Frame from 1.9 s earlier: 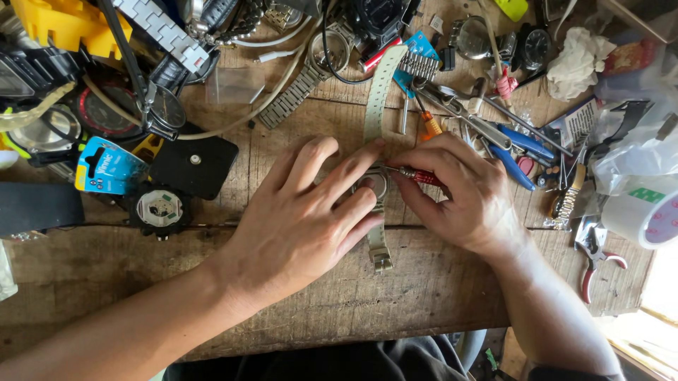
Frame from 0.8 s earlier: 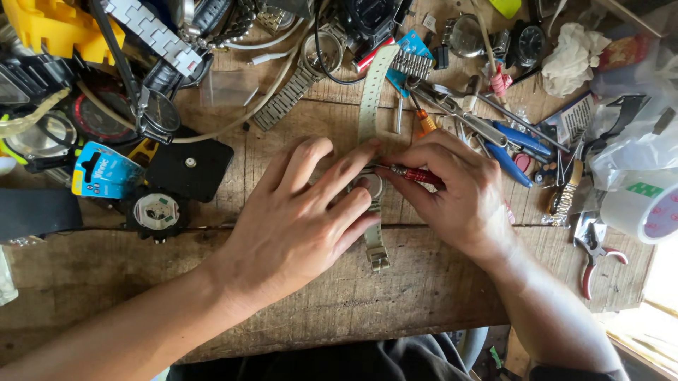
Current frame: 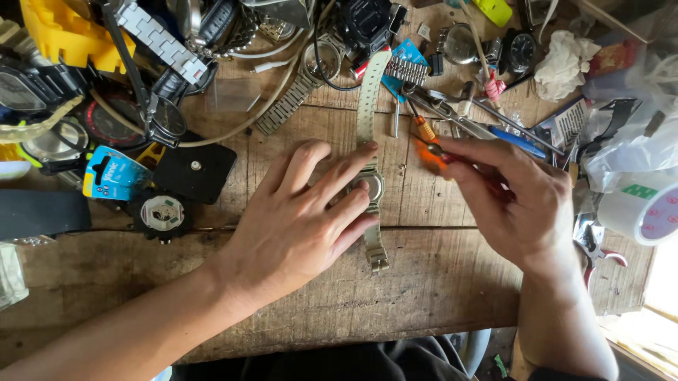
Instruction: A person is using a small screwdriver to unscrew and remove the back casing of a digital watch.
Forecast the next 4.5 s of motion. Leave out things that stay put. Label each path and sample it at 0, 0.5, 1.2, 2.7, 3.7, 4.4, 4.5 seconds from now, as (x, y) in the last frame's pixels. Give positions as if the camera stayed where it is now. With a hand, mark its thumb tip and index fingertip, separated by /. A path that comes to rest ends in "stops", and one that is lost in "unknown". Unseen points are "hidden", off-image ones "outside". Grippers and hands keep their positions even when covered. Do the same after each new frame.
red precision screwdriver: (466, 164) (460, 177) (439, 178) hidden hidden hidden hidden
right hand: (453, 168)/(452, 141) (444, 185)/(446, 167) (427, 182)/(422, 169) (461, 194)/(397, 179) (394, 202)/(397, 177) (394, 186)/(452, 206) (390, 188)/(441, 201)

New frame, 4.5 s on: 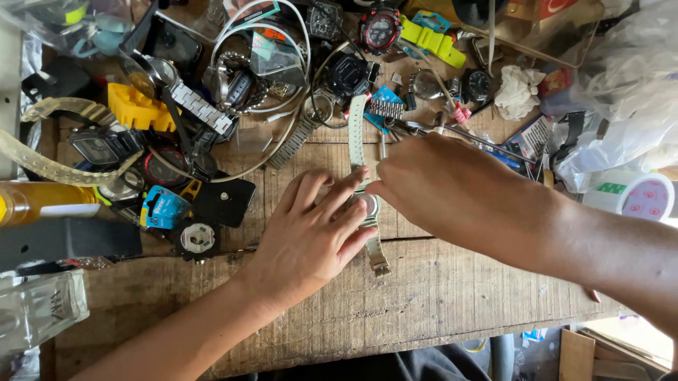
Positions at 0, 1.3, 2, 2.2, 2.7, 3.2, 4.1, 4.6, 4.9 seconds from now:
red precision screwdriver: hidden (425, 186) (422, 194) (407, 218) (403, 218) (398, 224) (401, 233) (406, 223) (403, 223)
right hand: (384, 199)/(427, 206) (405, 186)/(399, 177) (406, 203)/(406, 185) (386, 229)/(386, 210) (383, 235)/(383, 212) (380, 236)/(383, 208) (390, 222)/(380, 218) (389, 218)/(383, 209) (385, 228)/(383, 211)

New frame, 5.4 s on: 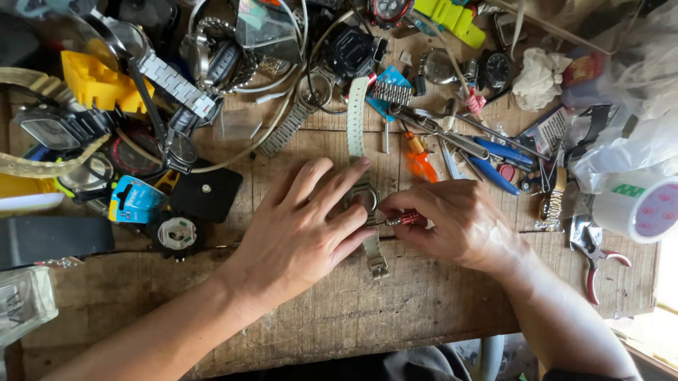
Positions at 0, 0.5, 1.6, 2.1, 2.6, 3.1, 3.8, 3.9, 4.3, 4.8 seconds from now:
red precision screwdriver: (405, 219) (430, 196) (404, 229) (402, 226) (397, 229) (411, 206) (415, 203) (415, 202) (418, 201) (443, 222)
right hand: (384, 224)/(389, 204) (408, 195)/(409, 179) (384, 237)/(389, 216) (395, 223)/(382, 212) (388, 216)/(377, 215) (375, 220)/(389, 208) (378, 218)/(385, 213) (379, 218)/(381, 209) (388, 209)/(387, 202) (435, 228)/(440, 216)

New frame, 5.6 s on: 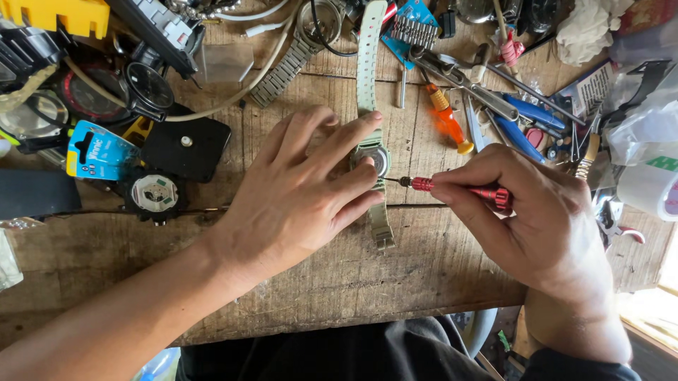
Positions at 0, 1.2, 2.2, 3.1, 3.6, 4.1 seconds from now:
red precision screwdriver: (450, 188) (401, 184) (403, 182) (437, 184) (529, 99) (535, 104)
digital watch with pale green strap: (372, 161) (369, 162) (368, 163) (371, 164) (382, 167) (405, 189)
left hand: (379, 202)/(365, 172) (379, 200)/(358, 180) (376, 202)/(362, 179) (388, 203)/(377, 138) (384, 168)/(398, 101) (389, 253)/(357, 179)
right hand: (440, 185)/(450, 181) (394, 192)/(455, 203) (408, 195)/(455, 202) (456, 199)/(421, 168) (512, 150)/(486, 133) (506, 154)/(498, 133)

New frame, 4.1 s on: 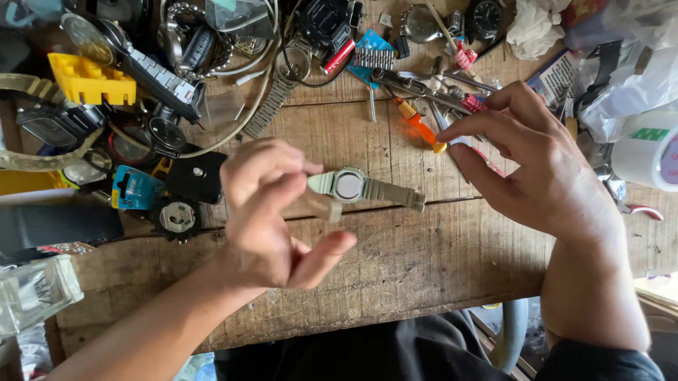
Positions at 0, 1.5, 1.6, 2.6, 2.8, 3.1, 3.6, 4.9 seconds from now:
red precision screwdriver: (470, 103) (403, 125) (398, 128) (372, 145) stops
left hand: (346, 240)/(305, 181) (378, 223)/(348, 186) (376, 223)/(345, 186) stops
right hand: (457, 149)/(446, 132) (385, 159)/(389, 149) (379, 165)/(380, 153) (357, 175)/(362, 164) stops

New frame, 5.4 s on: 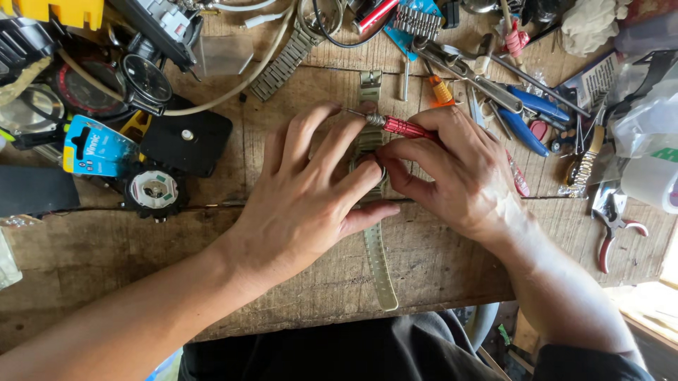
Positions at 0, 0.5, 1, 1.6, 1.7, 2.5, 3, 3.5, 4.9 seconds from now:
red precision screwdriver: (406, 128) (410, 127) (412, 113) (408, 131) (407, 135) (418, 130) (464, 113) (484, 154) (483, 179)
right hand: (386, 157)/(391, 148) (389, 160)/(393, 148) (390, 158)/(393, 143) (386, 159)/(390, 147) (385, 160)/(391, 148) (391, 162)/(393, 147) (463, 134)/(461, 105) (483, 158)/(474, 140) (482, 192)/(461, 167)

